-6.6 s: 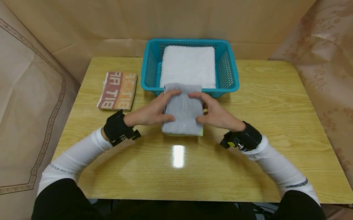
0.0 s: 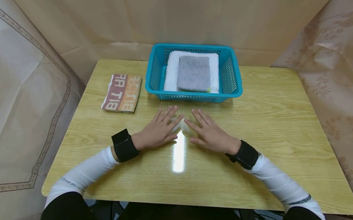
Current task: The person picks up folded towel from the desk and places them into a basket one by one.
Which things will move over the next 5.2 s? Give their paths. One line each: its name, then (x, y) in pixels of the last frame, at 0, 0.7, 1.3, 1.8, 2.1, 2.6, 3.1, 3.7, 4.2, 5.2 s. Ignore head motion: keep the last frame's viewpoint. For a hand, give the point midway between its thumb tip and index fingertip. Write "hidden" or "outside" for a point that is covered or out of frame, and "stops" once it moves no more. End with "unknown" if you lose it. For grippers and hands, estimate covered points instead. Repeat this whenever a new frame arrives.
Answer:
folded pink and orange lettered towel: (122, 94) (122, 94) (122, 94) (122, 94) (122, 94) (123, 94) (123, 95) (123, 97) (123, 101) (124, 108)
left hand: (180, 126) (159, 116) (142, 104) (126, 92) (119, 88) (115, 89) (118, 94) (118, 96) (117, 99) (117, 104)

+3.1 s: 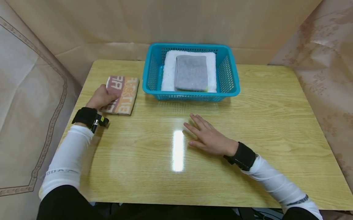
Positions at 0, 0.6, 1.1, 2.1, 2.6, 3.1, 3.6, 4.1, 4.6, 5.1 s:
folded pink and orange lettered towel: (120, 95) (120, 98) (120, 102) (121, 109) (122, 114) (124, 117) (128, 120) (135, 123) (144, 127) (148, 129)
left hand: (115, 95) (115, 96) (114, 99) (114, 105) (117, 108) (119, 110) (122, 115) (130, 119) (138, 121) (143, 119)

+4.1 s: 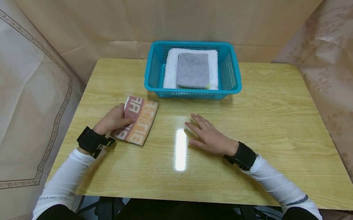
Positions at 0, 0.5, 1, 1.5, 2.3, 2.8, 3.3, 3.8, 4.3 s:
folded pink and orange lettered towel: (137, 120) (145, 124) (150, 126) (156, 127) (172, 129) (178, 133) (182, 128) (186, 110) (192, 78)
left hand: (132, 116) (140, 118) (144, 117) (150, 117) (159, 120) (171, 127) (172, 120) (176, 107) (182, 81)
right hand: (188, 132) (190, 132) (190, 130) (191, 128) (193, 122) (193, 124) (197, 119) (199, 107) (204, 79)

